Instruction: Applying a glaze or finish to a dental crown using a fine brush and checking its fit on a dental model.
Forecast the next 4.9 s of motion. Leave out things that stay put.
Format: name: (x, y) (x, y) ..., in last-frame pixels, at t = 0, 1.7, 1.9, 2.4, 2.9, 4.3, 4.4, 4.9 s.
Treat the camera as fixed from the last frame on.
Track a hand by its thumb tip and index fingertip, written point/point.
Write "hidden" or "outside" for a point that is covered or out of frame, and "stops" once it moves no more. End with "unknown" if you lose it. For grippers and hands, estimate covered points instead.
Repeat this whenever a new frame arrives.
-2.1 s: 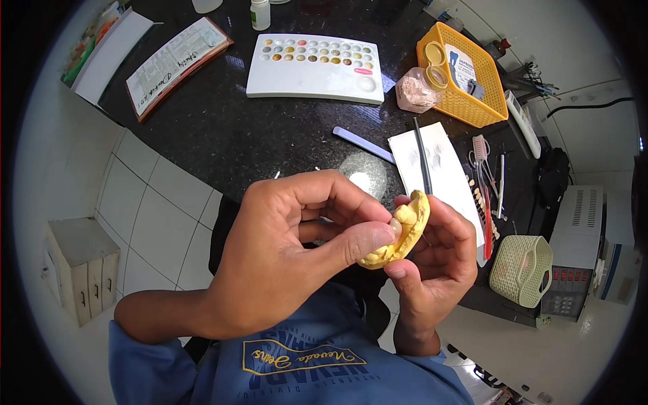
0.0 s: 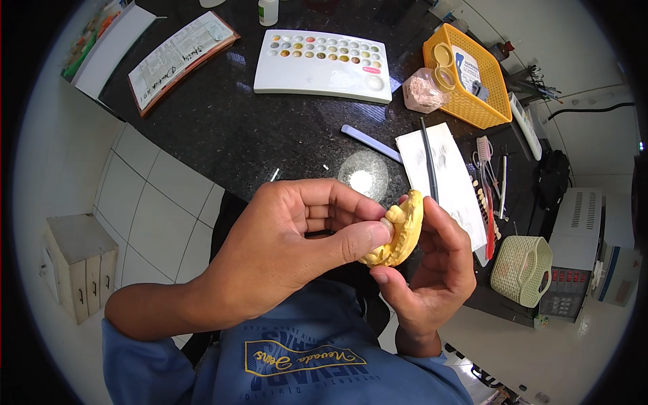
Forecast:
yellow dental model: (401, 233) (481, 203) stops
small dental crown: hidden (324, 235) (321, 223) (293, 217) (273, 226) (306, 253) (298, 248) (297, 253)
fine black brush: (429, 163) (430, 173) (438, 166) (521, 49) outside (435, 284) (398, 268) (364, 244)
right hand: (368, 268)/(427, 200) (441, 217)/(447, 200) (446, 209)/(453, 185) (479, 15)/(481, 20) outside (422, 278)/(425, 261) (377, 260)/(384, 244) (344, 246)/(363, 234)

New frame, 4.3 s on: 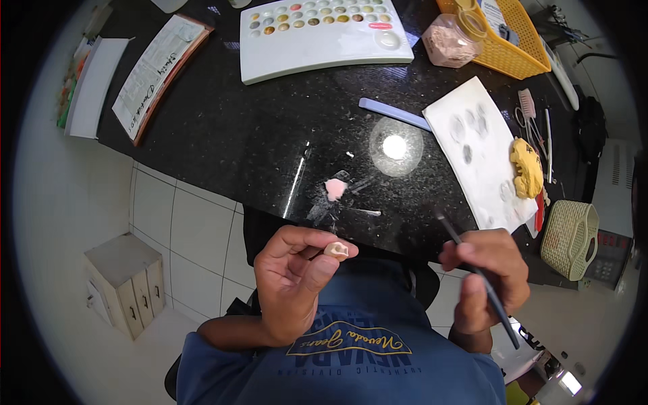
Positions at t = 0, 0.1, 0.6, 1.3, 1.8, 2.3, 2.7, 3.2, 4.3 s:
fine black brush: (480, 278) (440, 266) (407, 248) (405, 252) (410, 279) (409, 284) (408, 285) hidden (406, 248)
left hand: (333, 261)/(328, 240) (322, 256)/(317, 235) (324, 265)/(315, 240) (322, 257)/(317, 238) (335, 257)/(326, 234) unknown
right hand: (466, 268)/(469, 247) (416, 251)/(422, 234) (377, 239)/(396, 224) (375, 243)/(396, 228) (395, 293)/(408, 280) (390, 292)/(411, 279) (390, 296)/(411, 281) unknown

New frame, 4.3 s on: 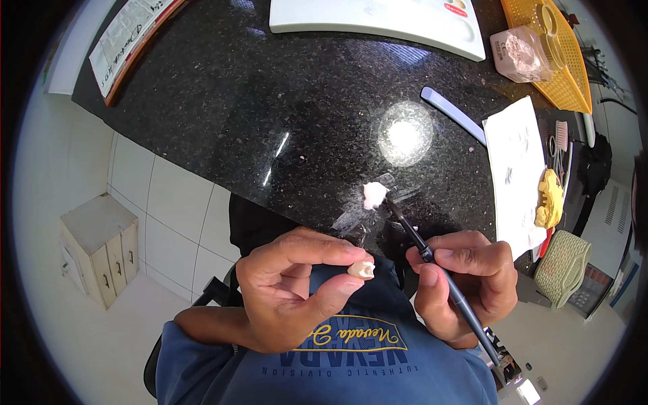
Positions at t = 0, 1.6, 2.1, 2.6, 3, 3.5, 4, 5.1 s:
small dental crown: (361, 269) (361, 261) (360, 262) (360, 264) (347, 257) (346, 254) (349, 254) hidden
fine black brush: (443, 276) (437, 310) (437, 309) (462, 302) (443, 282) (443, 282) (447, 288) (433, 306)
left hand: (351, 277)/(351, 251) (358, 269)/(353, 248) (350, 272)/(350, 249) (351, 272)/(348, 247) (333, 260)/(334, 236) stops
right hand: (413, 267)/(447, 255) (414, 315)/(442, 305) (414, 316)/(440, 304) (431, 315)/(460, 299) (416, 266)/(443, 258) (412, 267)/(441, 258) (421, 293)/(455, 277) (406, 314)/(435, 296)

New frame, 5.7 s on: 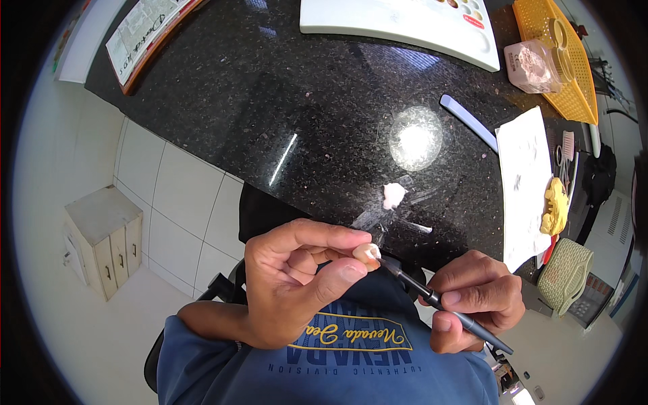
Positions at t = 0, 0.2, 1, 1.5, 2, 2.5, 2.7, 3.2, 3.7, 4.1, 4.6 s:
fine black brush: (444, 305) (448, 300) (461, 282) (453, 279) (452, 282) (446, 303) (444, 304) (443, 305) (443, 306) (455, 279) (453, 277)

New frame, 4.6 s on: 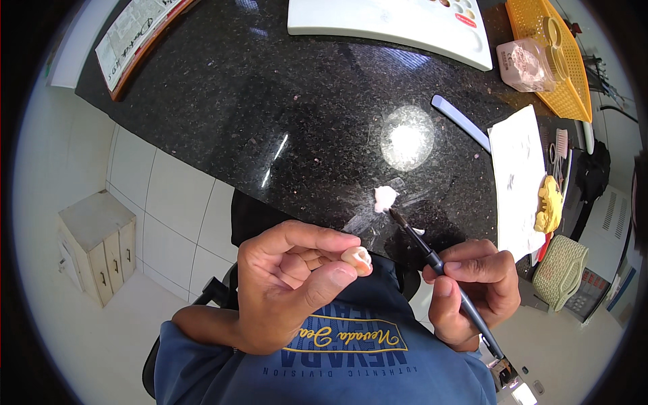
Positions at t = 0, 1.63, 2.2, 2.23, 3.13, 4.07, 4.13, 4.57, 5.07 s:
small dental crown: (356, 257) (362, 261) (358, 270) (358, 270) (360, 257) (364, 258) stops
fine black brush: (448, 278) (441, 307) (444, 288) (443, 288) (452, 292) (442, 307) stops
left hand: (343, 266)/(346, 237) (355, 278)/(357, 243) (343, 280)/(347, 250) (343, 280)/(347, 251) (346, 267)/(348, 240) (353, 267)/(349, 242) stops
right hand: (432, 274)/(456, 265) (420, 317)/(448, 306) (416, 282)/(446, 273) (416, 282)/(447, 274) (426, 303)/(453, 292) (417, 319)/(444, 303) (417, 319)/(445, 303) (424, 316)/(451, 301) (421, 316)/(445, 304)

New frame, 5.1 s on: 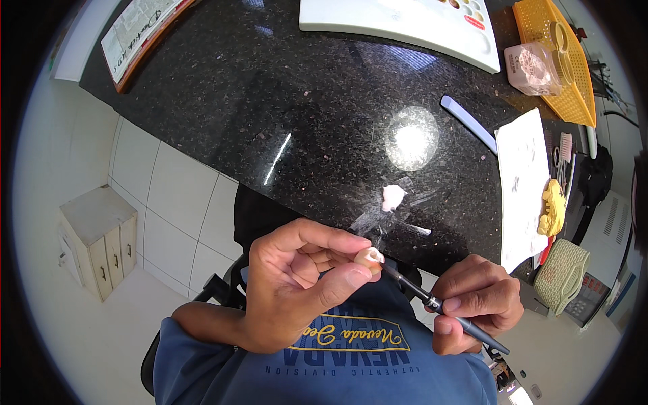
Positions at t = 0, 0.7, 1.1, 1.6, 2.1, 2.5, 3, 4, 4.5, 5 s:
small dental crown: (370, 258) (369, 259) (372, 259) (374, 259) (418, 275) (439, 277) (477, 271) (496, 260) (504, 255) (317, 259)
fine black brush: (446, 309) (445, 310) (443, 311) (523, 299) (528, 276) (507, 220) (560, 261) (554, 283) (556, 286) (498, 309)
white paper tissue: (521, 188) (521, 188) (521, 188) (521, 188) (521, 188) (533, 173) (553, 200) (552, 211) (542, 216) (526, 208)
right hand: (424, 316)/(448, 304) (421, 319)/(445, 308) (420, 319)/(443, 308) (510, 340)/(543, 294) (520, 257)/(516, 229) (489, 196)/(512, 175) (553, 215)/(555, 212) (528, 263)/(540, 248) (541, 254)/(550, 242) (477, 281)/(484, 261)

